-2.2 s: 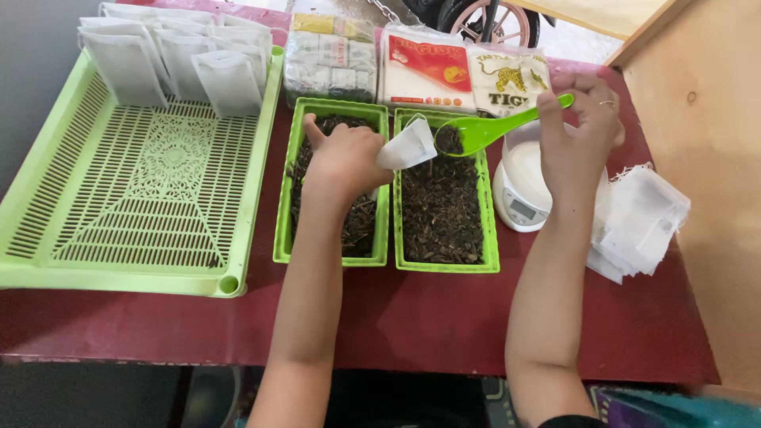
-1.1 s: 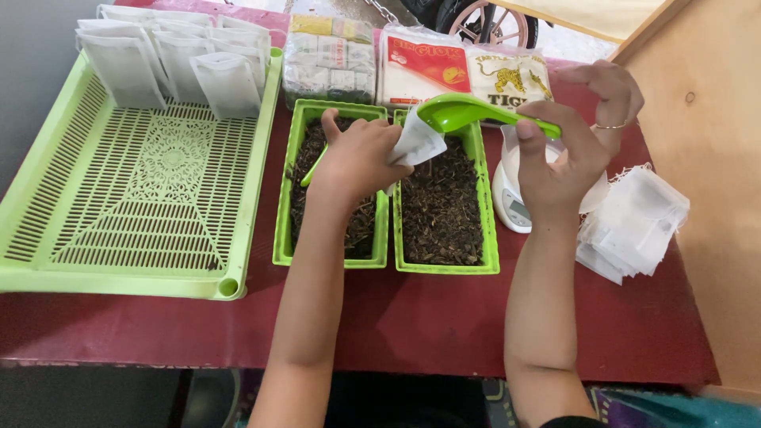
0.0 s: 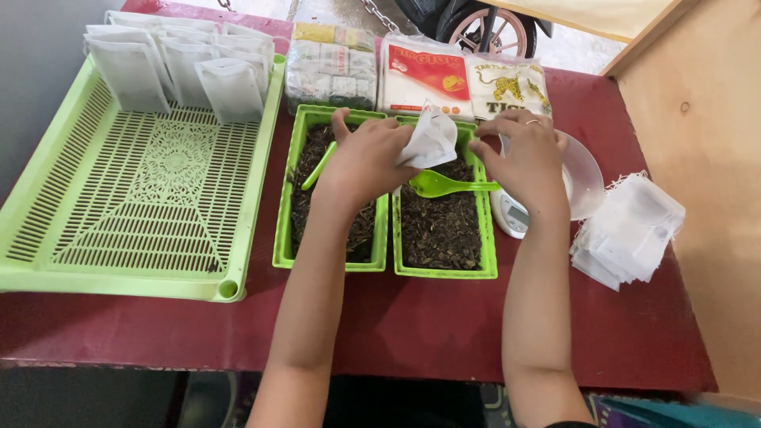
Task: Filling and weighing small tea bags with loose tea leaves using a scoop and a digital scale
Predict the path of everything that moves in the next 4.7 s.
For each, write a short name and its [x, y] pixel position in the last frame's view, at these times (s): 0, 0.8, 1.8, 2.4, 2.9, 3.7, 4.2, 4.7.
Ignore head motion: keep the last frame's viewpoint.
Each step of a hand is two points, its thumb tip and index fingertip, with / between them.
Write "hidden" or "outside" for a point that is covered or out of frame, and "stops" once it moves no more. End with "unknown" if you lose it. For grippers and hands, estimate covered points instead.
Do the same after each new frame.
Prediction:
white tea bag: [430, 140] [454, 129] [454, 105] [460, 105] [464, 90] [461, 94] [477, 102] [463, 125]
left hand: [411, 173]/[405, 149] [436, 153]/[428, 130] [450, 162]/[435, 142] [431, 150]/[431, 137] [453, 156]/[448, 133] [454, 152]/[445, 128] [448, 155]/[452, 138] [439, 160]/[428, 148]
right hand: [476, 146]/[477, 137] [479, 125]/[483, 125] [452, 156]/[458, 137] [452, 141]/[455, 129] [465, 127]/[463, 125] [454, 139]/[454, 125] [455, 145]/[453, 132] [460, 146]/[458, 135]

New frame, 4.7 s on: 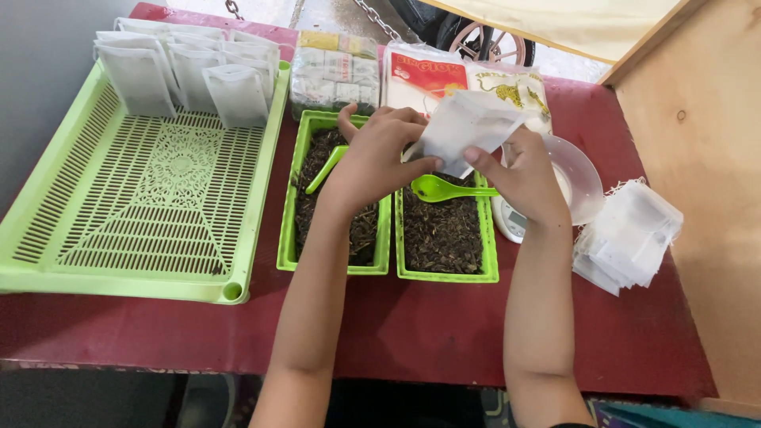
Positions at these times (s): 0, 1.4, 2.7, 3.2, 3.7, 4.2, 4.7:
white tea bag: [465, 131] [452, 158] [456, 164] [448, 149] [443, 154] [452, 146] [454, 143]
left hand: [441, 164]/[430, 152] [438, 144]/[441, 125] [450, 150]/[450, 147] [428, 135]/[422, 144] [430, 137]/[425, 143] [459, 183]/[447, 115] [439, 174]/[428, 142]
right hand: [463, 151]/[460, 141] [493, 131]/[467, 118] [462, 148]/[461, 138] [480, 134]/[483, 128] [467, 142]/[467, 126] [481, 130]/[484, 124] [490, 135]/[490, 121]

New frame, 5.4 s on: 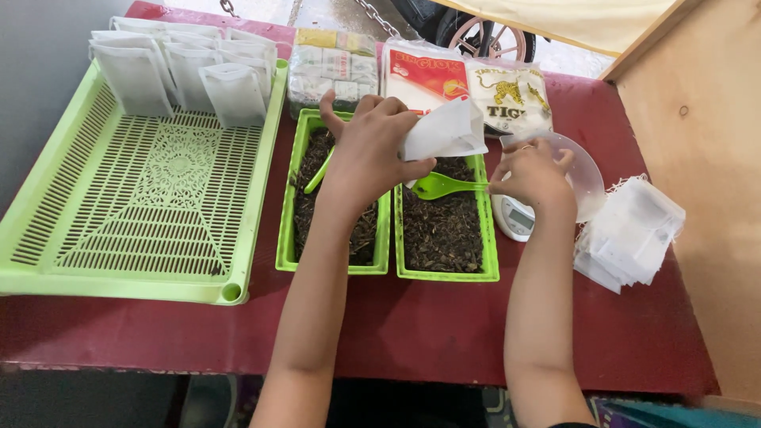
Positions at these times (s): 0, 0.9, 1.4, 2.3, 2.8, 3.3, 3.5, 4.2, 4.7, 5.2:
white tea bag: [444, 132] [446, 133] [446, 135] [428, 146] [418, 166] [427, 166] [428, 162] [421, 152] [432, 149] [444, 143]
green plastic scoop: [449, 185] [440, 162] [440, 175] [477, 164] [496, 136] [478, 135] [477, 132] [449, 164] [448, 189] [448, 189]
left hand: [427, 165]/[415, 134] [427, 166]/[418, 131] [431, 167]/[414, 137] [413, 178]/[394, 152] [399, 194]/[380, 185] [412, 196]/[391, 191] [411, 194]/[401, 180] [413, 180]/[392, 166] [423, 174]/[403, 161] [435, 167]/[420, 144]
right hand: [490, 188]/[494, 187] [457, 137]/[463, 136] [448, 161]/[456, 143] [506, 128]/[510, 135] [552, 96]/[544, 105] [525, 119]/[515, 119] [528, 126]/[516, 121] [472, 133]/[476, 137] [456, 179]/[457, 156] [472, 141]/[479, 138]

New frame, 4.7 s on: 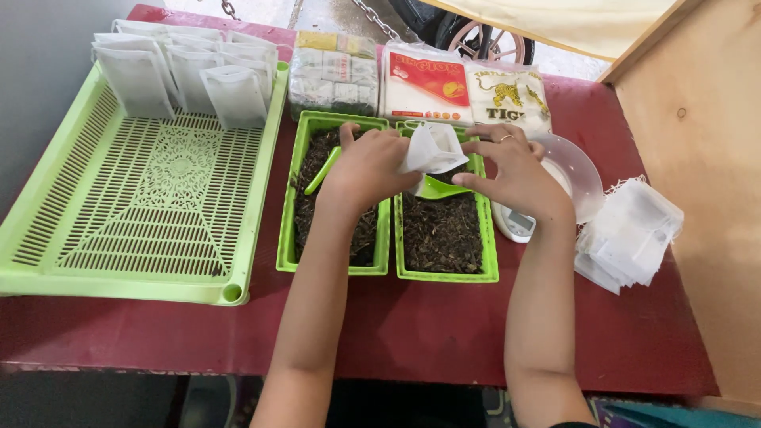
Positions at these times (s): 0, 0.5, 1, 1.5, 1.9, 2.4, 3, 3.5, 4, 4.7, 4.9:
white tea bag: [433, 150] [444, 144] [445, 139] [464, 126] [456, 106] [469, 119] [472, 128] [474, 139] [465, 136] [459, 124] [459, 123]
left hand: [423, 175]/[404, 161] [435, 168]/[421, 145] [428, 152]/[427, 146] [456, 173]/[437, 151] [444, 152]/[436, 130] [441, 156]/[438, 136] [441, 164]/[437, 147] [439, 168]/[441, 159] [451, 173]/[440, 149] [447, 152]/[438, 141] [448, 171]/[439, 147]
right hand: [456, 179]/[458, 157] [472, 142]/[479, 139] [460, 136]/[466, 139] [497, 120]/[491, 119] [448, 162]/[454, 141] [450, 157]/[451, 136] [468, 138]/[472, 109] [451, 146]/[459, 115] [456, 138]/[457, 119] [451, 127]/[461, 101] [455, 132]/[459, 110]

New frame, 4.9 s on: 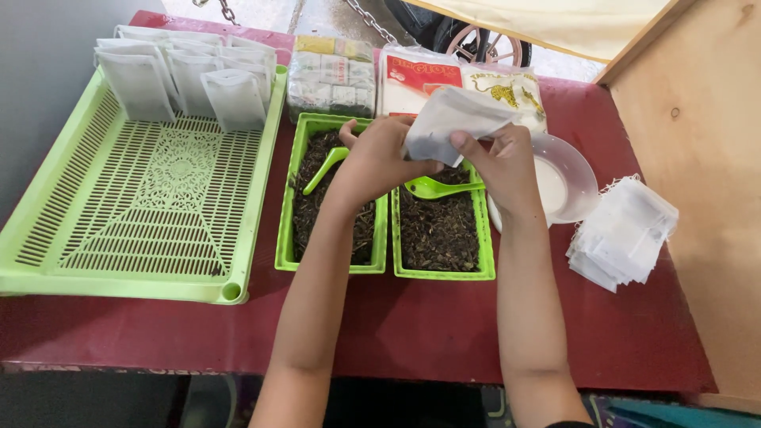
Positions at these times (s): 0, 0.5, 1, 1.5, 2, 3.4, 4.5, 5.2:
white tea bag: [453, 122] [441, 128] [428, 126] [443, 129] [538, 123] [553, 144] [564, 147] [376, 78]
left hand: [444, 170]/[434, 147] [427, 150]/[421, 140] [402, 128]/[402, 132] [418, 129]/[416, 130] [507, 119]/[507, 126] [528, 130]/[521, 113] [532, 137]/[534, 127] [349, 70]/[346, 68]
right hand: [449, 131]/[453, 110] [440, 140]/[439, 131] [450, 134]/[452, 135] [467, 131]/[470, 130] [559, 130]/[560, 135] [595, 156]/[598, 150] [587, 153]/[590, 155] [409, 78]/[410, 75]

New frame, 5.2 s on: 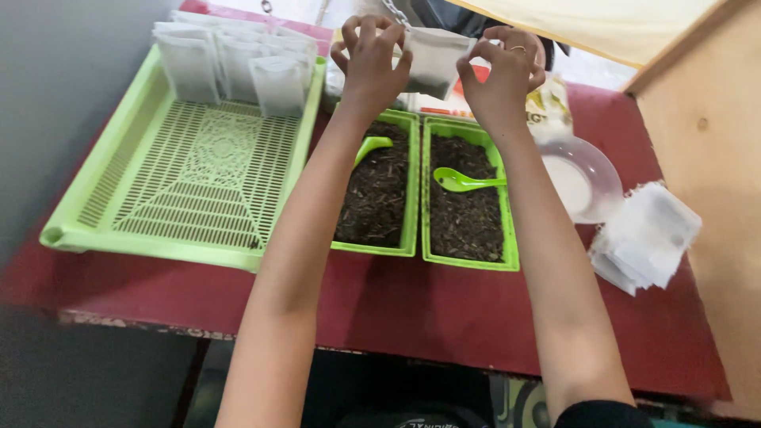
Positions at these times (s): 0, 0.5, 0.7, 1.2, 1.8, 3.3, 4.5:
white tea bag: [433, 63] [266, 54] [232, 60] [242, 71] [249, 64] [290, 78] hidden
left hand: [405, 54]/[403, 52] [241, 50]/[241, 50] [207, 61]/[213, 63] [220, 72]/[212, 61] [229, 67]/[236, 62] [615, 145]/[616, 142] [649, 209]/[646, 206]
right hand: [464, 66]/[464, 63] [291, 53]/[295, 50] [253, 63]/[256, 64] [270, 77]/[274, 72] [272, 83]/[266, 58] [660, 148]/[652, 143] [688, 217]/[703, 218]

